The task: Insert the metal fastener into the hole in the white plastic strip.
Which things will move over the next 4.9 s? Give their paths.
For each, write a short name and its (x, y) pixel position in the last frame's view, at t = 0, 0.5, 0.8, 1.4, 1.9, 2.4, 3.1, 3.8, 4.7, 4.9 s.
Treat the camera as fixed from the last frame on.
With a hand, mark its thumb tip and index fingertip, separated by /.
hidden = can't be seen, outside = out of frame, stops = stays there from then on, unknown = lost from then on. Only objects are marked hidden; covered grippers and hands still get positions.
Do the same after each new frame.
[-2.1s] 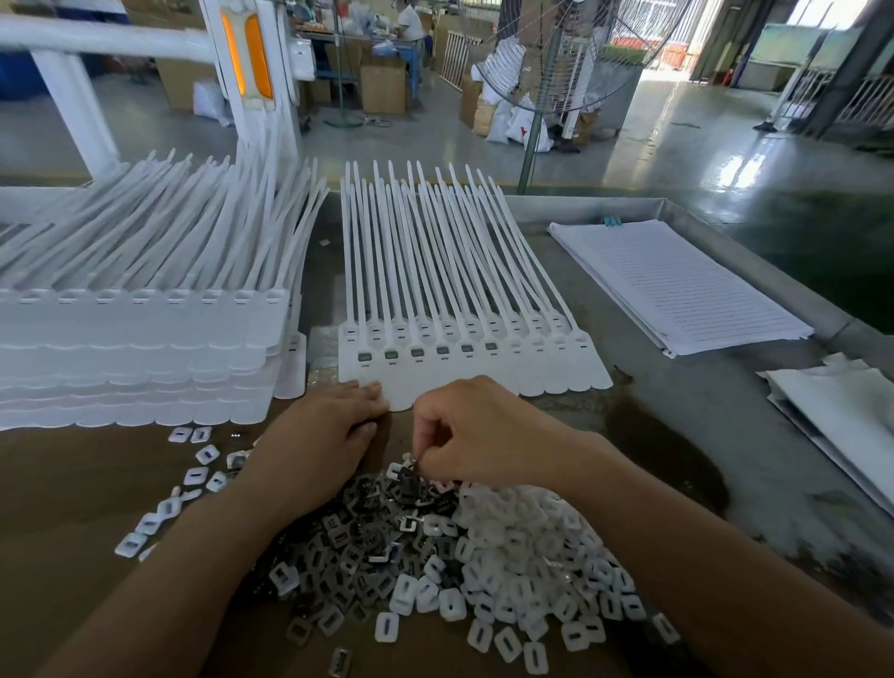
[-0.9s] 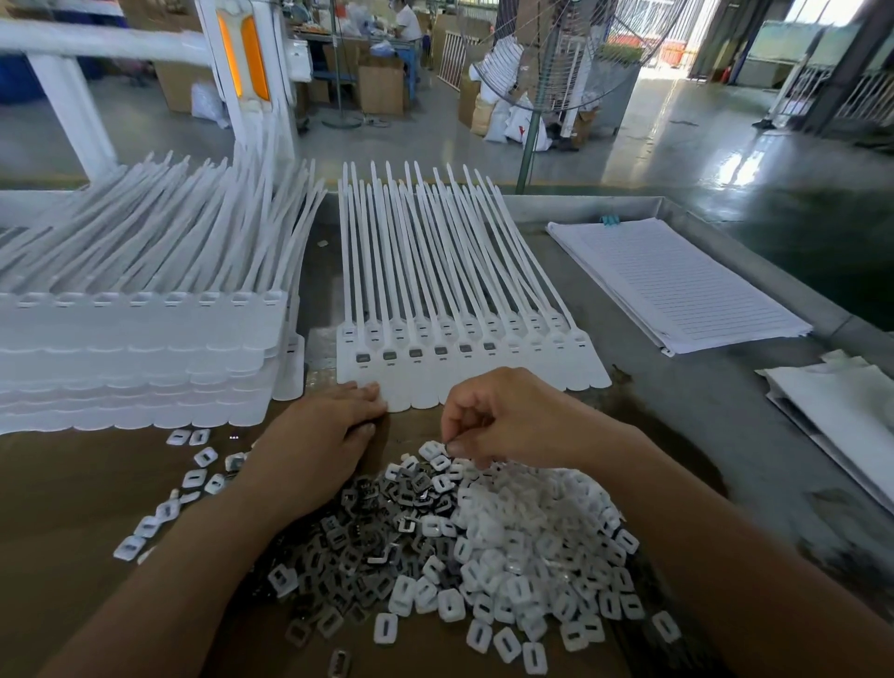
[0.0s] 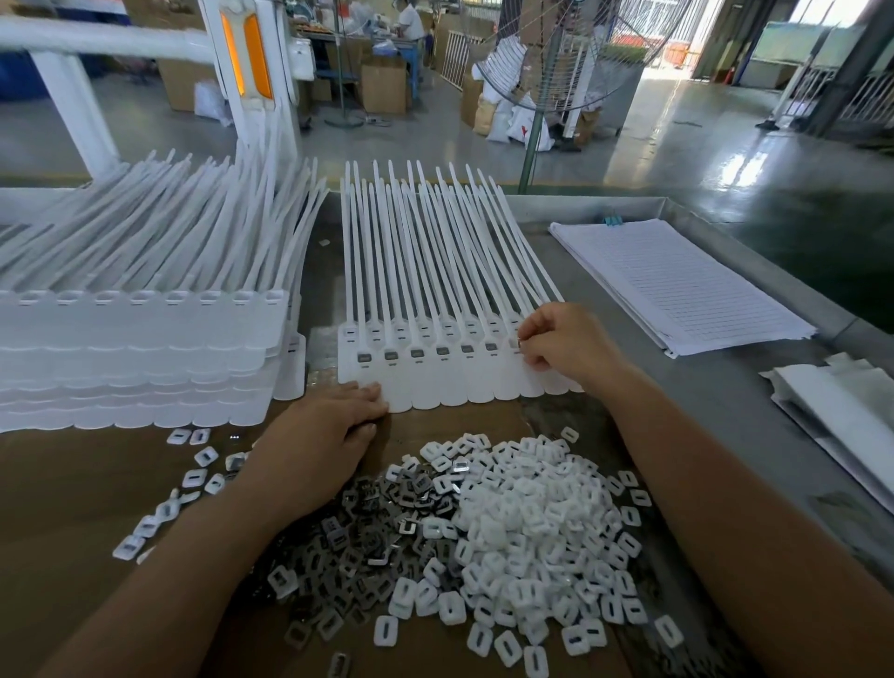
small metal fastener: hidden hidden hidden hidden hidden (456, 452) (539, 338) (535, 344) hidden hidden
right hand: (525, 346)/(518, 338) (513, 341)/(504, 343) (514, 345)/(508, 337) (457, 390)/(451, 384) (416, 481)/(410, 473) (438, 438)/(433, 440) (540, 335)/(532, 329) (534, 342)/(528, 339) (511, 330)/(510, 330) (453, 395)/(451, 394)

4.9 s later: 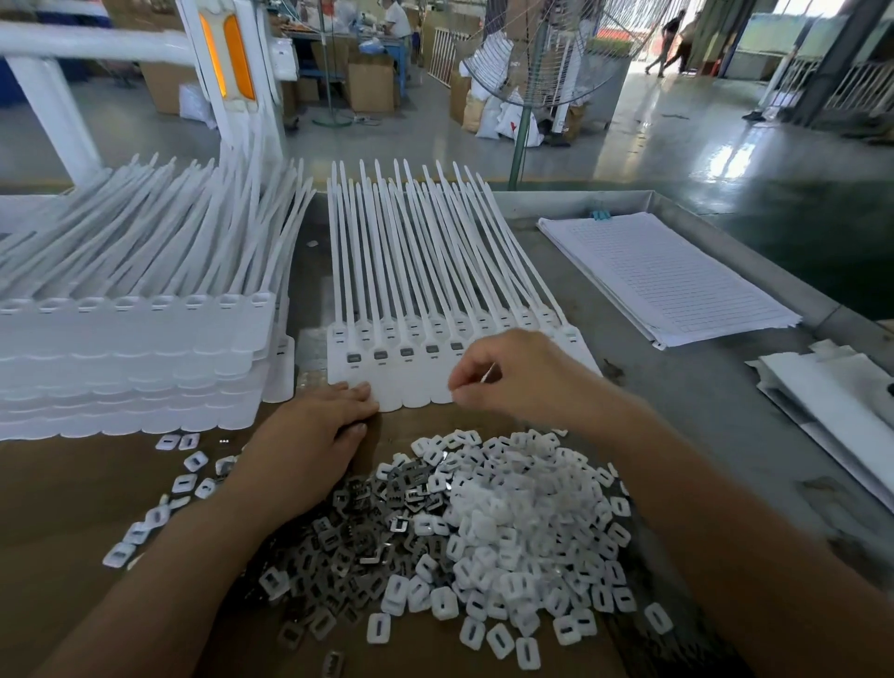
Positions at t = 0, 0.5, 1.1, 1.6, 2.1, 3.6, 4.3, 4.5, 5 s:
small metal fastener: hidden (445, 465) (456, 400) (549, 334) stops
small metal fastener: hidden hidden hidden hidden hidden (413, 463) (423, 450) (433, 420) (564, 325)
right hand: (445, 393)/(442, 392) (439, 469)/(423, 458) (457, 394)/(448, 398) (551, 325)/(541, 325) (543, 335)/(544, 331) (406, 460)/(397, 454) (427, 439)/(420, 442) (430, 419)/(427, 421) (559, 326)/(558, 315)

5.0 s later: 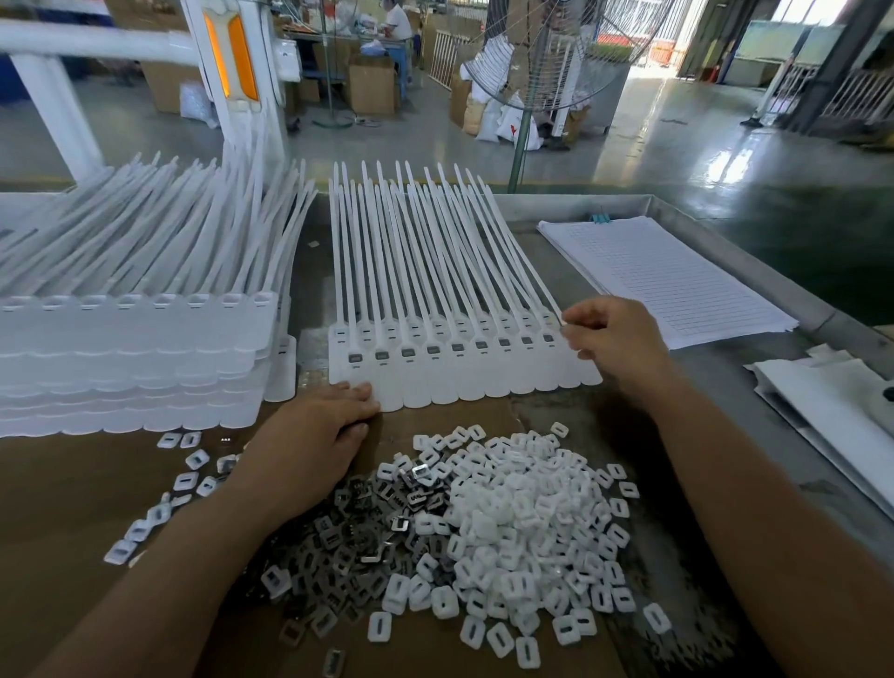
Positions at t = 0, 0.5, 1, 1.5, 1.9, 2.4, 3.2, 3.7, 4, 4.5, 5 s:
white slotted plastic cap: hidden hidden hidden hidden hidden (472, 415) (451, 373) (370, 350) (361, 360) stops
right hand: (559, 327)/(558, 316) (571, 322)/(561, 325) (568, 328)/(564, 331) (564, 325)/(566, 320) (470, 409)/(461, 404) (465, 416)/(463, 411) (445, 374)/(437, 368) (370, 343)/(362, 341) (358, 348)/(350, 347) (354, 348)/(346, 349) (355, 343)/(358, 336)

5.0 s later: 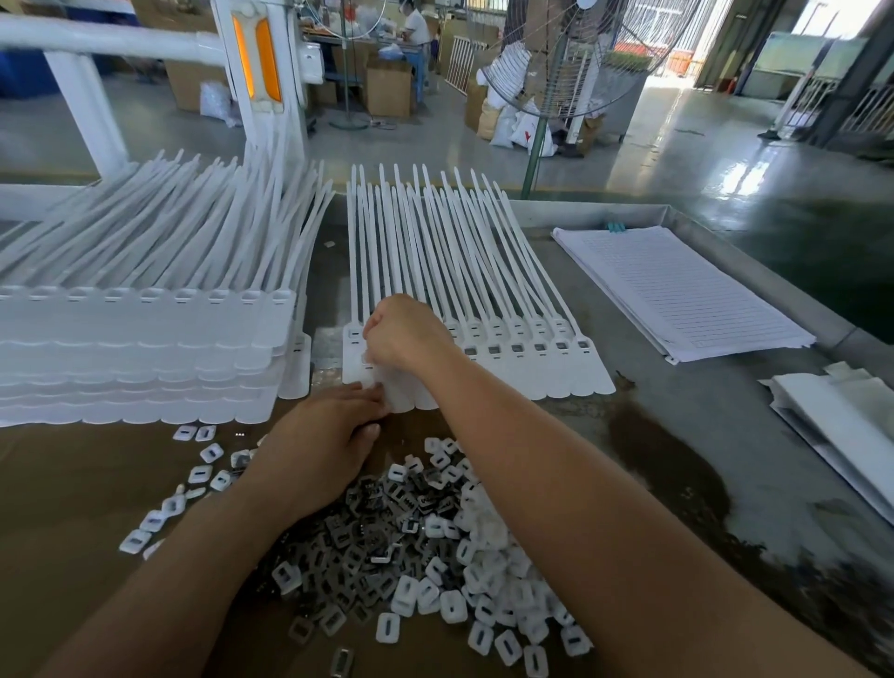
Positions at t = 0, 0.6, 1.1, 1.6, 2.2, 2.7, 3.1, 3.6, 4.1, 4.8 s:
white slotted plastic cap: hidden hidden (469, 442) (480, 412) (449, 365) (397, 358) stops
right hand: (367, 344)/(370, 336) (401, 366)/(396, 363) (465, 445)/(455, 433) (464, 396)/(474, 406) (440, 371)/(433, 367) (395, 351)/(387, 351) (397, 348)/(384, 352) (397, 341)/(399, 335) (402, 360)/(397, 351) (449, 438)/(455, 434)

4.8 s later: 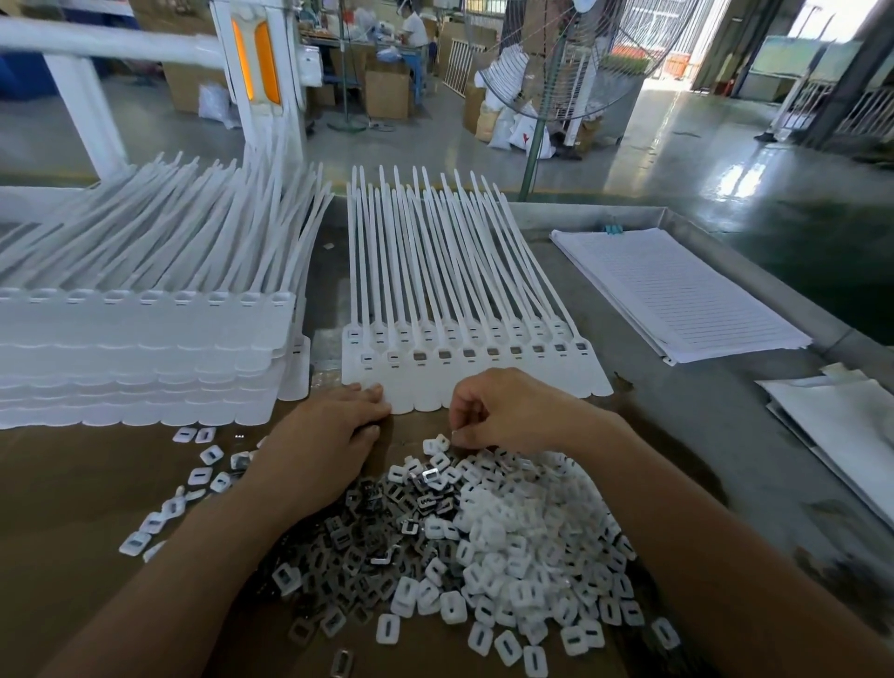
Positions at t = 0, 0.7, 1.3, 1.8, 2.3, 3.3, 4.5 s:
white slotted plastic cap: (455, 440) (447, 359) (420, 355) stops
white slotted plastic cap: hidden hidden hidden hidden hidden (526, 446) (464, 351)
right hand: (445, 435)/(451, 431) (438, 361)/(430, 352) (417, 349)/(407, 349) (416, 352)/(415, 330) (415, 348)/(418, 335) (517, 451)/(508, 435) (462, 359)/(458, 352)

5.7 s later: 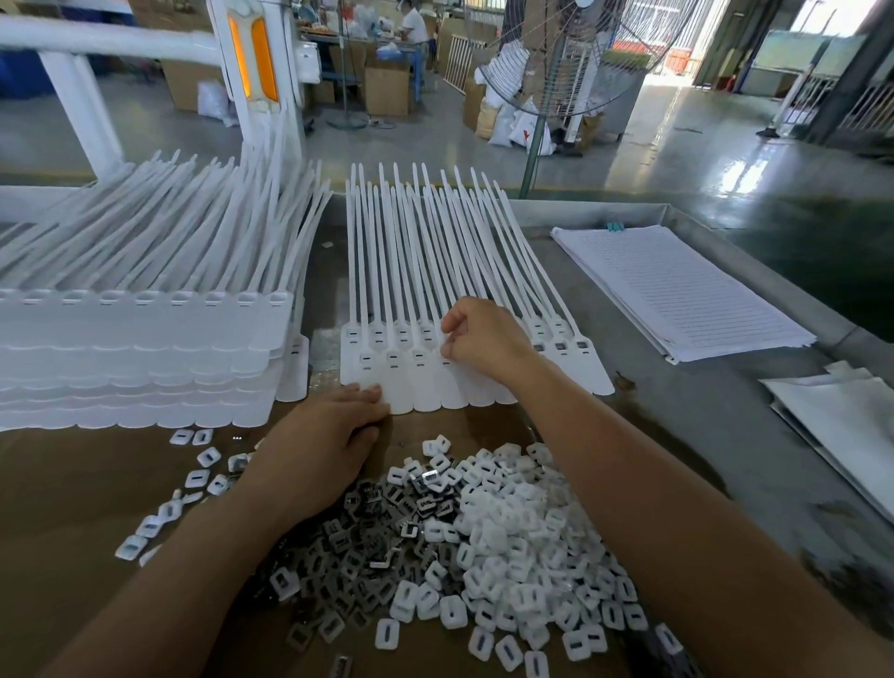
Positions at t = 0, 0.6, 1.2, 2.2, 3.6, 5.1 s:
white slotted plastic cap: hidden hidden (512, 445) (502, 387) (466, 353) (466, 351)
right hand: (440, 346)/(438, 327) (443, 344)/(439, 331) (506, 436)/(501, 428) (499, 383)/(490, 382) (462, 348)/(464, 335) (516, 458)/(503, 447)

